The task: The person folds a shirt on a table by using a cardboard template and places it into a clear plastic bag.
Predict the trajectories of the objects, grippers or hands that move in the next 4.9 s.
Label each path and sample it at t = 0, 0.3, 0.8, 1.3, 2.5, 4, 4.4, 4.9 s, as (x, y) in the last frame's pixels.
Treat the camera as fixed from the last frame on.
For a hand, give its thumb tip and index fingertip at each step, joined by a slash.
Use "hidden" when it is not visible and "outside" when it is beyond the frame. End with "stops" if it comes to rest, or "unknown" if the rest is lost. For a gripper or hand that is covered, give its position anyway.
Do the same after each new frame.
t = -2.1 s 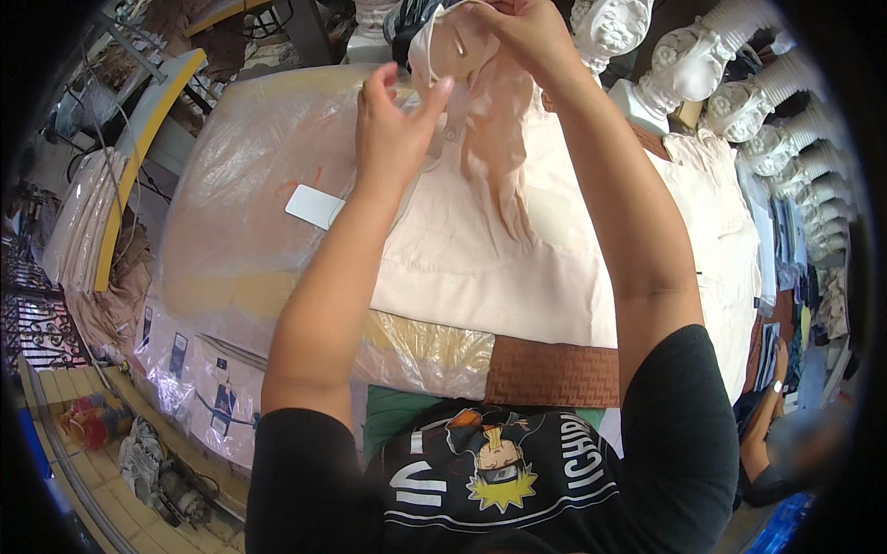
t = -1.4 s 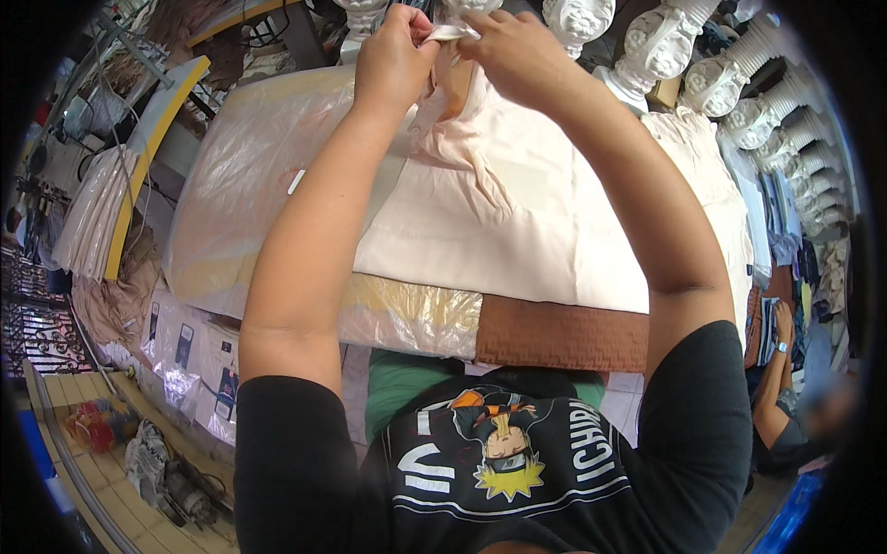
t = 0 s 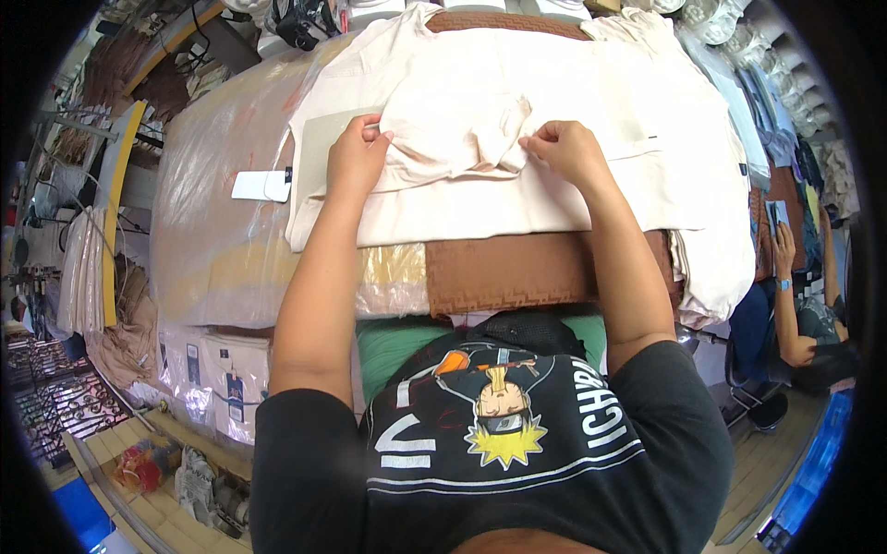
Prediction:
cream shirt with hang tag: (478, 138) (482, 137) (492, 152) (487, 147) (488, 168) (410, 216) (428, 215) (437, 235)
left hand: (388, 132)/(374, 120) (354, 56)/(343, 52) (375, 34)/(359, 37) (370, 5)/outside (268, 292)/(265, 276) (352, 341)/(331, 317) (391, 331)/(350, 315) (329, 300)/(328, 289)
right hand: (524, 140)/(541, 146) (604, 68)/(604, 65) (623, 50)/(624, 47) (644, 49)/(641, 45) (708, 202)/(701, 178) (416, 288)/(392, 281) (417, 289)/(394, 281) (410, 358)/(398, 329)

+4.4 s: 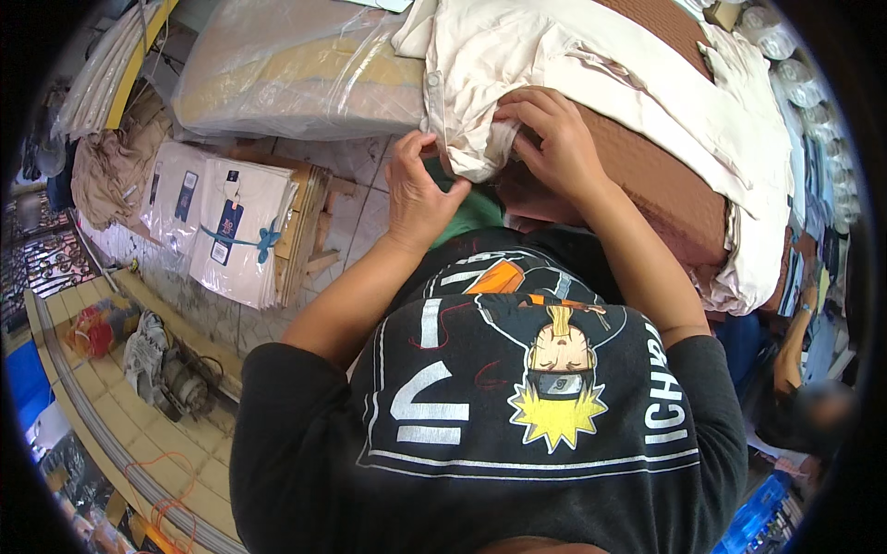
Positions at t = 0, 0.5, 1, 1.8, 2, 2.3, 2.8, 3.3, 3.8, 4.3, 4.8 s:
cream shirt with hang tag: (568, 69) (582, 64) (602, 65) (586, 60) (588, 58) (577, 85) (583, 88) (579, 80) (575, 83) (612, 89) (594, 78)
left hand: (465, 176)/(434, 137) (450, 88)/(444, 85) (524, 128)/(516, 83) outside outside outside (570, 49)/(575, 26) (577, 31)/(569, 24) (579, 37)/(581, 28) (569, 62)/(572, 56) (544, 54)/(534, 49)
right hand: (523, 134)/(508, 113) (501, 195)/(505, 154) (554, 137)/(545, 116) outside unknown

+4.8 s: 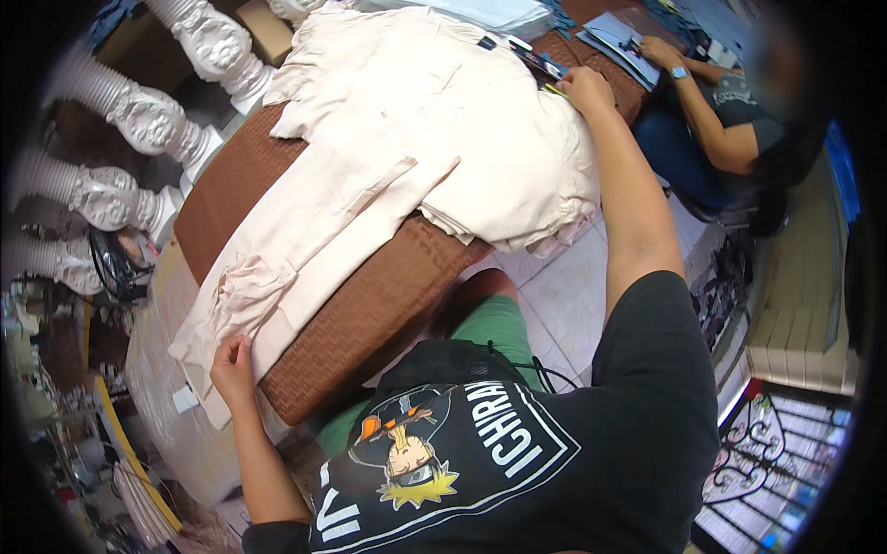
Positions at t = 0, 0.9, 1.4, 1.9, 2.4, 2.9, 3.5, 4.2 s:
cream shirt with hang tag: (305, 242) (300, 265) (293, 266) (315, 251) (315, 251) (317, 242) (302, 265) (309, 260)
yellow-handled thread snips: (553, 86) (295, 242) (272, 319) (551, 21) (564, 74) hidden hidden hidden
left hand: (245, 338)/(242, 339) (253, 331)/(252, 328) (251, 338)/(251, 332) (257, 402)/(233, 363) (265, 356)/(243, 316) (325, 247)/(322, 235) (389, 206)/(353, 171) (362, 205)/(339, 175)
right hand: (560, 83)/(563, 80) (293, 259)/(299, 240) (274, 332)/(286, 312) (548, 10)/(542, 11) (557, 65)/(564, 62) (409, 129)/(428, 123) (403, 113)/(437, 75) (391, 133)/(415, 123)

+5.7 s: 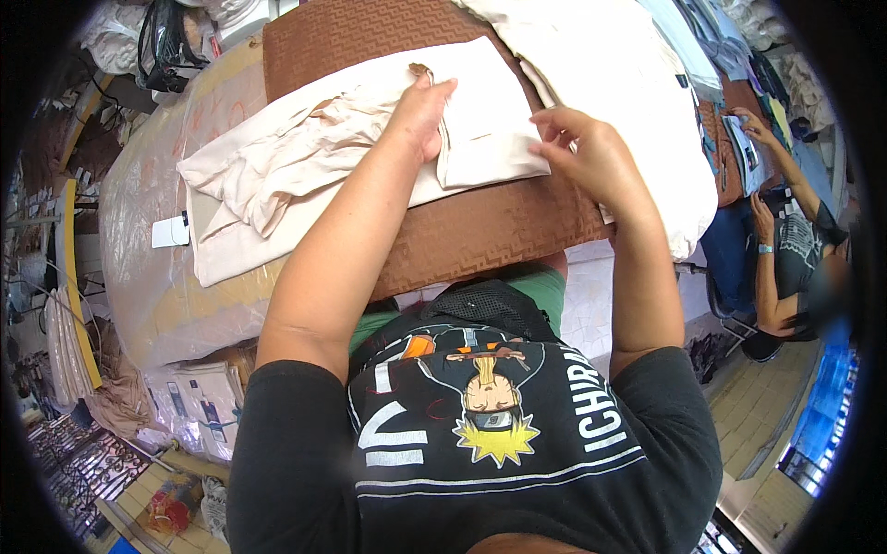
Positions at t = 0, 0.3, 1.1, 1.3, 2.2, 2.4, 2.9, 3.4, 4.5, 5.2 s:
cream shirt with hang tag: (367, 150) (355, 152) (361, 146) (359, 147) (367, 154) (371, 159) (345, 156) (348, 154) (351, 166) (317, 155)
left hand: (457, 72)/(459, 75) (434, 61)/(416, 54) (452, 97)/(446, 49) (519, 184)/(499, 129) (508, 174)/(506, 118) (489, 190)/(497, 141) (201, 233)/(237, 210) (211, 226)/(225, 225) (280, 161)/(264, 140) (249, 255)/(243, 232)
right hand: (538, 145)/(541, 128) (524, 167)/(528, 161) (534, 146)/(545, 146) (523, 146)/(542, 155) (530, 70)/(512, 59) (540, 64)/(528, 56) (254, 95)/(265, 89) (241, 107)/(251, 99) (243, 147)/(235, 127) (284, 225)/(264, 199)

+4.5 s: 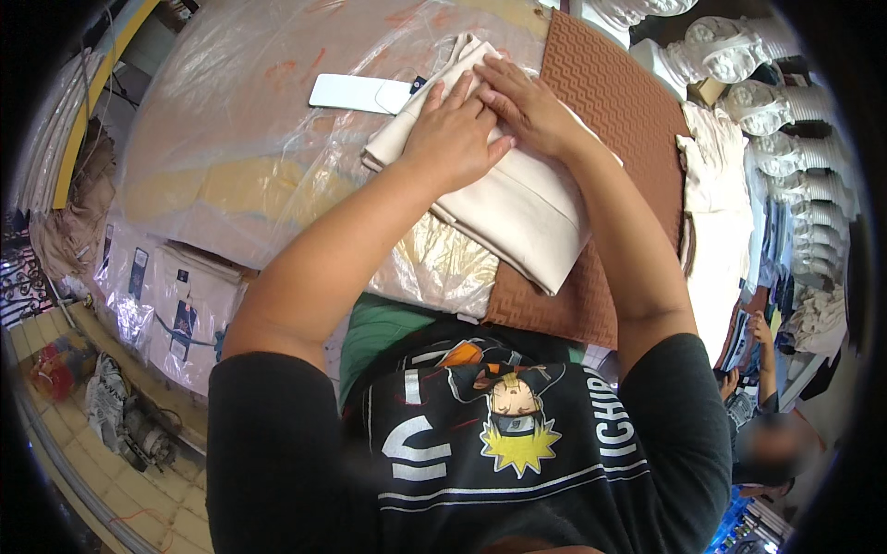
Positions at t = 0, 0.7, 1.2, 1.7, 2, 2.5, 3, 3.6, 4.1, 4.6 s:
left hand: (505, 140)/(493, 103) (434, 205)/(452, 180) (454, 209)/(458, 197) (493, 182)/(483, 137) (492, 201)/(486, 149) (490, 199)/(482, 144) (460, 31)/(456, 29) (386, 154)/(369, 160) (387, 146)/(369, 145) (398, 164)/(380, 175)
right hand: (488, 96)/(483, 66) (502, 212)/(514, 177) (508, 251)/(505, 240) (500, 118)/(499, 105) (462, 116)/(457, 104) (564, 75)/(549, 70) (512, 167)/(505, 148) (395, 192)/(401, 148) (395, 185)/(402, 149) (421, 205)/(417, 176)

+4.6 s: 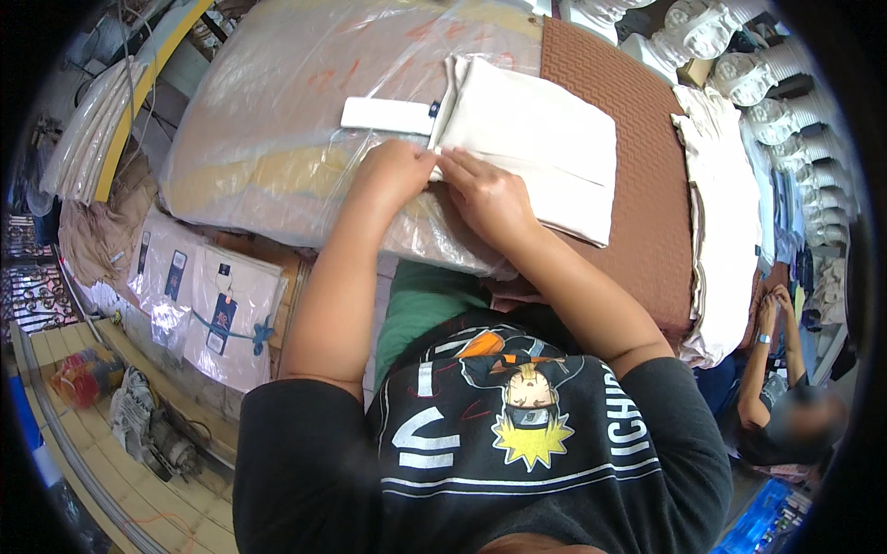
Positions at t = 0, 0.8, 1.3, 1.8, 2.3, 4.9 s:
cream shirt with hang tag: (527, 150) (523, 149) (543, 133) (612, 243) (563, 241) (565, 225)
left hand: (429, 154)/(414, 167) (420, 111)/(451, 106) (427, 110)/(455, 101) (574, 95)/(562, 79) (557, 114)/(549, 120) (466, 135)/(469, 126)
right hand: (452, 186)/(447, 161) (497, 215)/(477, 192) (605, 169)/(589, 151) (728, 198)/(717, 176) (649, 189)/(644, 175) unknown

